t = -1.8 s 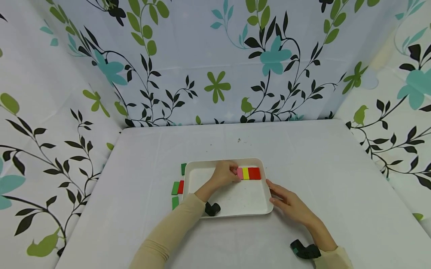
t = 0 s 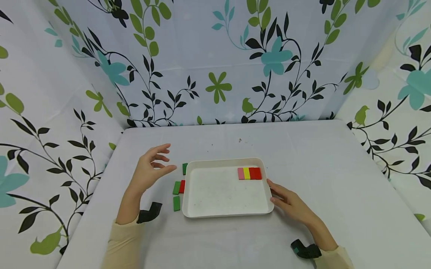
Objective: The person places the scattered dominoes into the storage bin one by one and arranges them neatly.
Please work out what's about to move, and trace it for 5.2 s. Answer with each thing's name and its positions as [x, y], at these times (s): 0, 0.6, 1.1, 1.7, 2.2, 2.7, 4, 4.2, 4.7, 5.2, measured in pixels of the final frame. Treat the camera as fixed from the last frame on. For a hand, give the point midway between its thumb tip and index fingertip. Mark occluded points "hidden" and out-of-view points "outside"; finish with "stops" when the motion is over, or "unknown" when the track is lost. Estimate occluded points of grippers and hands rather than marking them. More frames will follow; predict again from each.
light green domino: [176, 188] [176, 188] [176, 188] [176, 188] [176, 188] [177, 187] [166, 168] [173, 156] [216, 151] [231, 163]
left hand: [171, 155] [162, 174] [169, 183] [171, 186] [172, 186] [173, 187] [164, 169] [170, 157] [210, 152] [226, 162]

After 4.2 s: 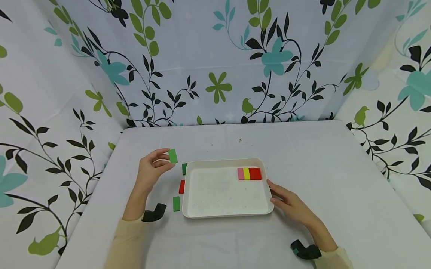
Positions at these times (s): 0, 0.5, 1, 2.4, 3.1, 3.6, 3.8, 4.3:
light green domino: [173, 156] [216, 151] [231, 163] [235, 174] stops
left hand: [170, 157] [210, 152] [226, 162] [231, 173] [231, 173] [224, 161] [205, 151] [171, 156]

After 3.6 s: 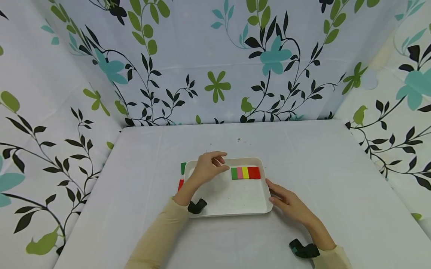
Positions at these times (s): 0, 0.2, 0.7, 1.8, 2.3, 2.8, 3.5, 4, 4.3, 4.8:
dark green domino: [183, 168] [183, 168] [183, 168] [183, 168] [183, 167] [176, 163] [186, 147] [211, 151] [222, 160] [226, 169]
left hand: [223, 161] [203, 150] [170, 155] [179, 168] [179, 168] [173, 163] [181, 147] [207, 152] [218, 159] [223, 169]

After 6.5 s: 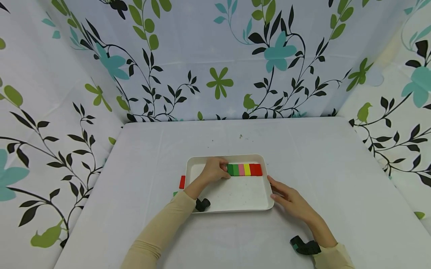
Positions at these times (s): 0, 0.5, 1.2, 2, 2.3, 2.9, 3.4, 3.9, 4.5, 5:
light green domino: [175, 194] [175, 194] [175, 194] [175, 194] [175, 194] [175, 194] [177, 203] [174, 198] [170, 193] [181, 164]
left hand: [226, 169] [226, 169] [183, 149] [170, 189] [171, 194] [173, 199] [174, 200] [170, 196] [166, 190] [176, 163]

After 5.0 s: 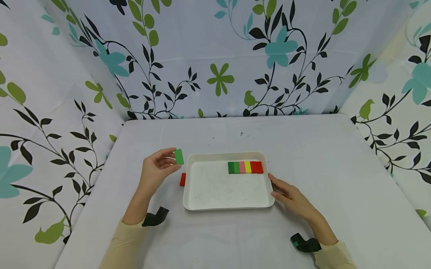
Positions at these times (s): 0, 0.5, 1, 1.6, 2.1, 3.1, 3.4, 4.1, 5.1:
light green domino: [179, 157] [214, 151] [222, 159] [225, 165] stops
left hand: [175, 159] [210, 151] [219, 158] [221, 166] [221, 168] [222, 168] [221, 160] [174, 147] [180, 177]

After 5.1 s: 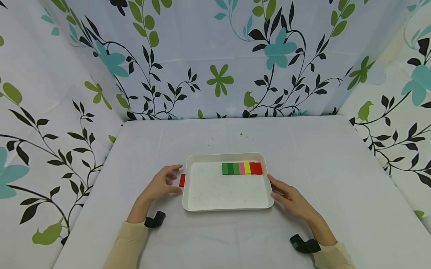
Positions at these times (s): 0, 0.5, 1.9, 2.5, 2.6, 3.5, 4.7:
red domino: [182, 180] [182, 180] [180, 177] [175, 163] [176, 159] [208, 154] [219, 162]
left hand: [179, 178] [180, 181] [177, 177] [172, 163] [174, 159] [205, 154] [215, 162]

